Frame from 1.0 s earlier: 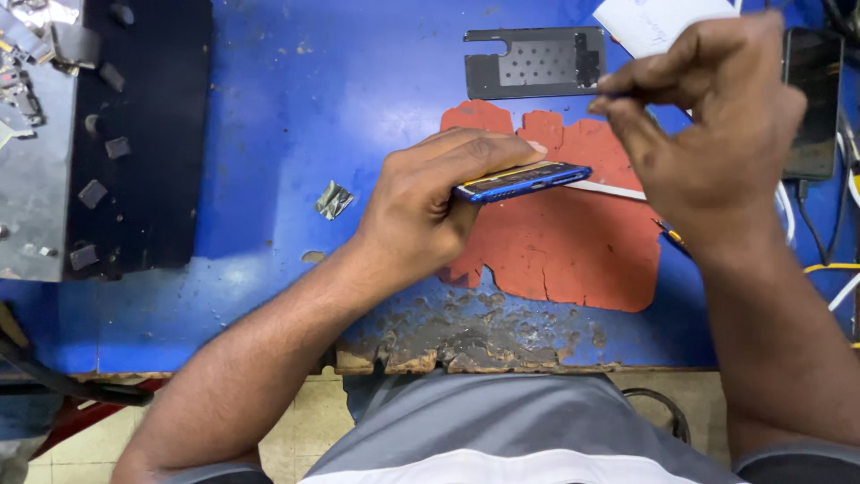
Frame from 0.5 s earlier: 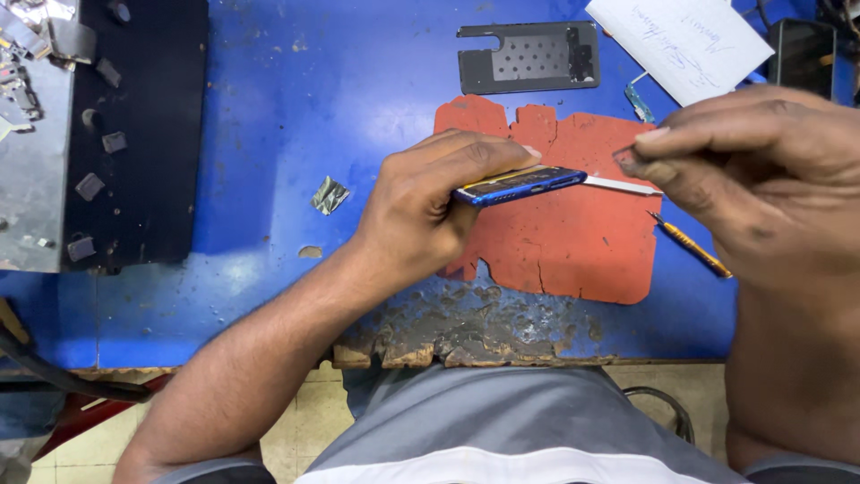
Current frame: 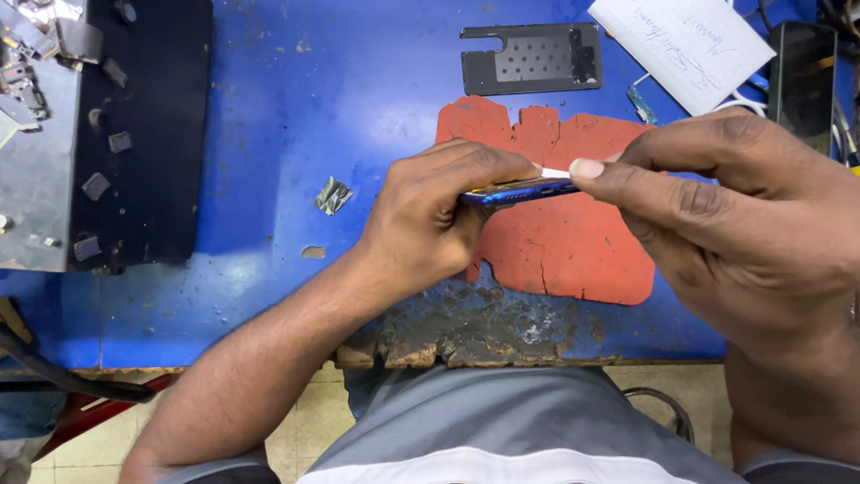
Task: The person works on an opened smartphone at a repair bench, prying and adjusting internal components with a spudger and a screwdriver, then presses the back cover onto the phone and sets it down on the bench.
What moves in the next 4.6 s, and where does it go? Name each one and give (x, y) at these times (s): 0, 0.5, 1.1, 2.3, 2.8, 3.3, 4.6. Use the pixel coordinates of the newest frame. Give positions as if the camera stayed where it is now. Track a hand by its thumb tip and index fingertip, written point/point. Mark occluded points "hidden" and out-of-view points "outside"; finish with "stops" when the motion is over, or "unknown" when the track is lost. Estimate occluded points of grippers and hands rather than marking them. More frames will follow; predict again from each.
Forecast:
blue smartphone: (519, 191) (518, 193) (513, 194) (501, 223) (532, 228) (525, 225) (511, 225)
phone back cover: (532, 58) (532, 58) (532, 58) (532, 58) (532, 58) hidden (507, 216)
left hand: (469, 203)/(524, 169) (465, 205)/(523, 170) (474, 207)/(524, 176) (524, 239)/(540, 199) (522, 265)/(544, 208) (504, 245)/(528, 180) (453, 160)/(472, 154)
right hand: (612, 186)/(590, 167) (597, 184)/(595, 170) (589, 186)/(600, 174) (601, 232)/(587, 187) (587, 226)/(603, 195) unknown

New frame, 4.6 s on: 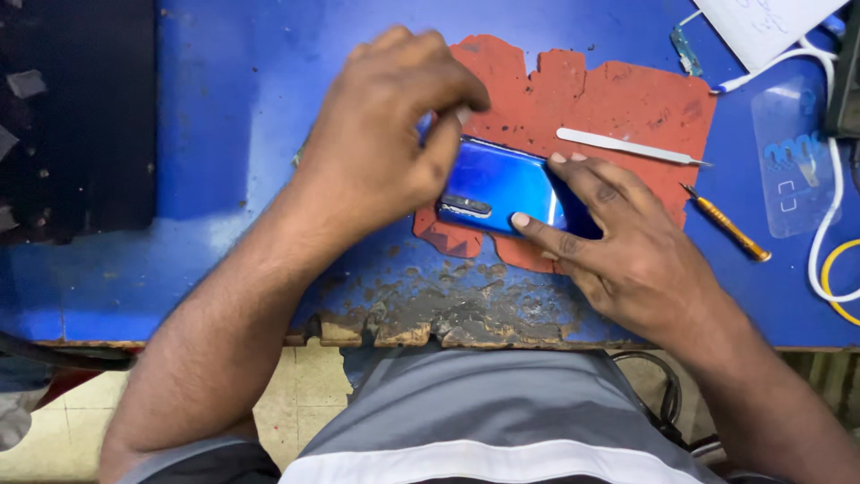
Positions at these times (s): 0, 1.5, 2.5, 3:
blue smartphone: (517, 196) (528, 147) (481, 97) (476, 76)
phone back cover: (513, 188) (522, 135) hidden hidden
left hand: (451, 117)/(474, 111) (495, 168)/(489, 139) (514, 130)/(524, 67) (501, 96)/(509, 57)
right hand: (552, 259)/(513, 223) (572, 184)/(575, 151) (601, 161)/(641, 90) (697, 186)/(702, 169)

